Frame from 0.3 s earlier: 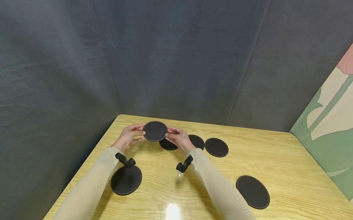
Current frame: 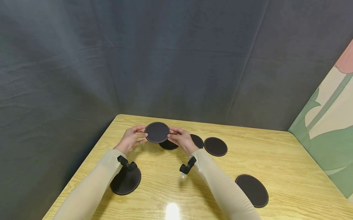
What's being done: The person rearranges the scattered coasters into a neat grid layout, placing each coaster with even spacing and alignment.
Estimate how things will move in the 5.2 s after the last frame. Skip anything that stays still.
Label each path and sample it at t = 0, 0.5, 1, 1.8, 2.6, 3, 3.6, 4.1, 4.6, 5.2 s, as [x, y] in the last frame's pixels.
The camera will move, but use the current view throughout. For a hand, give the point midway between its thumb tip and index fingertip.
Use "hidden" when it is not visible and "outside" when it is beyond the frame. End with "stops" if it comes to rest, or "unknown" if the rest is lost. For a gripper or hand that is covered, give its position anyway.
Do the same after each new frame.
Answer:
round black coaster: [157, 132] [161, 137] [165, 143] [166, 155] [164, 159] stops
left hand: [151, 131] [154, 135] [158, 142] [159, 152] [159, 156] stops
right hand: [173, 132] [176, 136] [180, 143] [182, 154] [181, 158] stops

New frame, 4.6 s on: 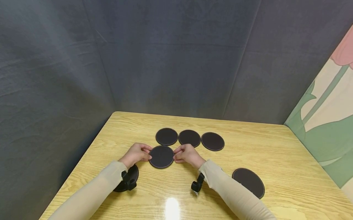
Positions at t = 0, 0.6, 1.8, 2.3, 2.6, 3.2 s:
left hand: [156, 154] [155, 154] [153, 146] [161, 139] [173, 139] [207, 147]
right hand: [177, 155] [177, 156] [186, 153] [202, 151] [216, 151] [249, 157]

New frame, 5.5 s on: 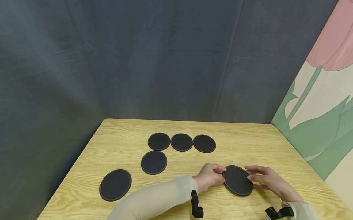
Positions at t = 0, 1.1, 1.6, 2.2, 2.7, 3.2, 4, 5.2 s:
round black coaster: [238, 180] [212, 162] [199, 157] [187, 156] [183, 160] [183, 163] stops
left hand: [229, 177] [204, 158] [190, 153] [179, 152] [175, 157] [175, 159] stops
right hand: [250, 172] [227, 159] [214, 154] [202, 154] [198, 157] [196, 160] stops

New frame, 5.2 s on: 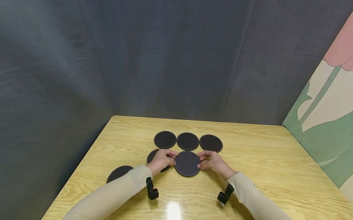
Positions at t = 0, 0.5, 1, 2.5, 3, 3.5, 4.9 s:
left hand: [180, 160] [181, 160] [181, 159] [181, 159] [181, 160] [181, 159] [170, 148]
right hand: [202, 162] [201, 162] [201, 161] [201, 161] [201, 161] [201, 161] [186, 151]

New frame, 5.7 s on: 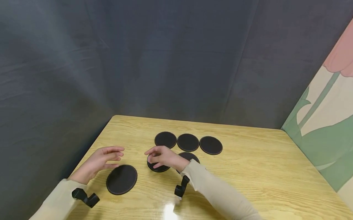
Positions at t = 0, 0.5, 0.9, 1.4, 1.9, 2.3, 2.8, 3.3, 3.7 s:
round black coaster: [122, 180] [122, 180] [122, 180] [123, 180] [123, 179] [125, 176] [134, 163] [151, 154] [167, 150]
left hand: [126, 152] [116, 162] [112, 166] [113, 169] [115, 171] [117, 169] [126, 159] [143, 149] [159, 145]
right hand: [151, 158] [141, 167] [138, 170] [138, 172] [138, 171] [140, 169] [149, 158] [166, 149] [182, 146]

